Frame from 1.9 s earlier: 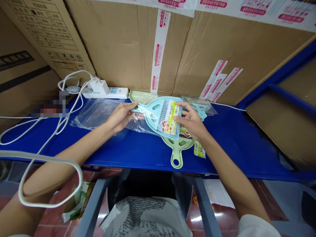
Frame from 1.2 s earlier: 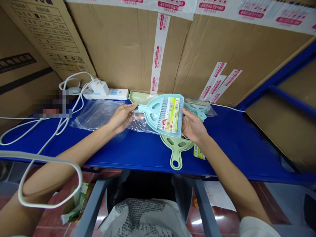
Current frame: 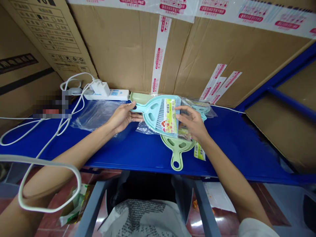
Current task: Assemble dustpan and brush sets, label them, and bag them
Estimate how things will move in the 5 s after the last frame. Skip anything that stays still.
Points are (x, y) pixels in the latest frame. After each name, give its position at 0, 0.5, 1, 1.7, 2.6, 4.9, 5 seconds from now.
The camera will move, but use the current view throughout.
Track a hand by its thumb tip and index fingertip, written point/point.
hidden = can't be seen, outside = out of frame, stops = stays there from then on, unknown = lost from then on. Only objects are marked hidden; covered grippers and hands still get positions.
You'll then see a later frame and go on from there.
bagged blue dustpan and brush set: (161, 115) (161, 115) (162, 116) (162, 115) hidden (191, 106) (193, 105)
left hand: (138, 102)/(139, 108) (136, 103)/(140, 107) (138, 103)/(141, 108) (137, 103)/(141, 108) (140, 102)/(145, 106) (142, 103)/(144, 109) (146, 108)/(147, 111)
right hand: (176, 115)/(175, 110) (176, 114)/(175, 112) (175, 116)/(172, 110) (184, 106)/(192, 105) unknown

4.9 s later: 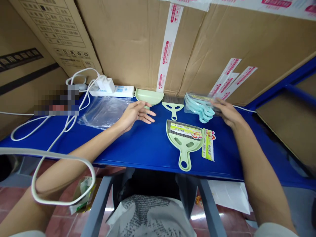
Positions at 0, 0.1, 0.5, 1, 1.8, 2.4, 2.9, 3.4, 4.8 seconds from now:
labeled green dustpan and brush set: (185, 138) (185, 138) (187, 137) (183, 142) (175, 146) (173, 134) (177, 126) (182, 120) (184, 134)
clear plastic bag: hidden hidden hidden hidden hidden hidden (111, 123) (116, 121) (145, 167)
yellow-green paper label: (208, 145) (208, 145) (208, 145) (208, 145) (206, 153) (212, 155) stops
left hand: (149, 101)/(151, 106) (154, 106)/(154, 109) (175, 167)/(182, 161) (171, 161)/(154, 160) (152, 148)/(152, 148) (146, 130)/(151, 131) (136, 108)/(136, 110) (113, 110)/(111, 110) (161, 148)/(165, 148)
right hand: (212, 102)/(211, 99) (224, 98)/(224, 93) (189, 134)/(183, 113) (198, 162)/(185, 118) (202, 149)/(201, 140) (193, 115)/(184, 115) (191, 119)/(189, 107) (196, 116)/(195, 103) (192, 121)/(186, 110)

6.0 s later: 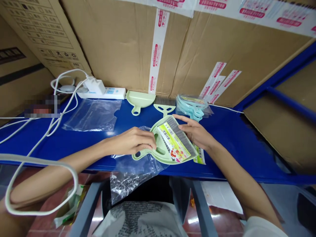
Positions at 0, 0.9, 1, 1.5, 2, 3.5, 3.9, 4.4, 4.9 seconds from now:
labeled green dustpan and brush set: (170, 141) (167, 123) (167, 124) (171, 120) (172, 116) (172, 119) (177, 116) (166, 125) (165, 124)
clear plastic bag: (133, 172) (136, 131) (136, 131) (145, 119) (154, 104) (146, 112) (154, 113) (150, 126) (152, 123)
left hand: (153, 148)/(155, 152) (121, 99)/(117, 107) (124, 104)/(119, 115) (138, 111)/(140, 98) (136, 113)/(143, 94) (160, 151)/(160, 114) (128, 102)/(145, 101) (141, 122)/(152, 103) (145, 121)/(151, 101)
right hand: (176, 127)/(171, 116) (174, 126)/(176, 115) (175, 126)/(176, 114) (179, 122)/(180, 109) (182, 120)/(186, 102) (173, 130)/(191, 101) (179, 129)/(195, 99) (169, 138)/(179, 107) (174, 130)/(178, 107)

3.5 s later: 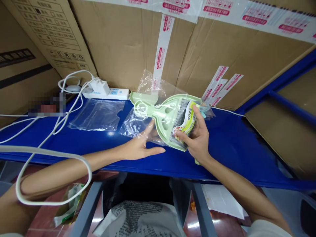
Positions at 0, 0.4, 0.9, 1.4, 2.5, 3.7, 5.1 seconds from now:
labeled green dustpan and brush set: (175, 120) (180, 117) (169, 126) (169, 125) (173, 122) (171, 124) (170, 122)
clear plastic bag: (151, 113) (158, 114) (153, 127) (155, 124) (157, 117) (161, 123) (162, 122)
left hand: (163, 151)/(164, 115) (133, 103)/(149, 102) (145, 122)/(155, 104) (149, 122)/(154, 103) (148, 111)/(152, 109) (148, 114)/(154, 114) (144, 112)/(149, 112)
right hand: (176, 131)/(194, 103) (182, 130)/(198, 101) (172, 139)/(182, 108) (177, 131)/(181, 109) (175, 130)/(185, 108) (172, 135)/(177, 109) (177, 133)/(176, 109)

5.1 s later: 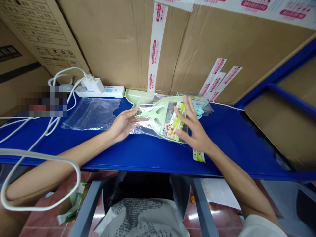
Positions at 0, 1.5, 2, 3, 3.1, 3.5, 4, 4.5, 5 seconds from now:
clear plastic bag: (158, 118) (162, 119) (162, 120) (162, 119) (162, 119) (164, 116) (165, 120) stops
left hand: (140, 109)/(145, 109) (137, 107)/(137, 109) stops
right hand: (173, 129)/(172, 104) (182, 115)/(186, 103) (176, 122)/(181, 114) (179, 117)/(185, 108) (183, 113)/(189, 105) (186, 114)/(194, 100) (181, 115)/(188, 108) (171, 127)/(171, 112) (187, 111)/(186, 104)

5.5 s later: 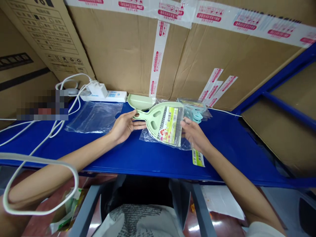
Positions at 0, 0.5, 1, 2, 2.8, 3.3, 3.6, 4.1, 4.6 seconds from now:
labeled green dustpan and brush set: (164, 123) (215, 93) (204, 97) (187, 103) (190, 103) stops
clear plastic bag: (165, 124) (216, 94) (205, 97) (188, 103) stops
green dustpan: (141, 101) (141, 101) (141, 101) (141, 101) (140, 104) (146, 113) (150, 129) (157, 127) (156, 128)
green hand brush: hidden (163, 109) (163, 109) (163, 109) (164, 111) (178, 118) (173, 125) (171, 120) hidden
left hand: (139, 110)/(138, 114) (145, 111)/(153, 113) (142, 108)/(151, 112) (140, 107)/(147, 113) (141, 118)/(136, 121) (134, 122)/(136, 118) (134, 127)/(140, 122) (138, 130)/(142, 124) (137, 130)/(142, 124)
right hand: (179, 121)/(174, 117) (219, 92)/(217, 85) unknown

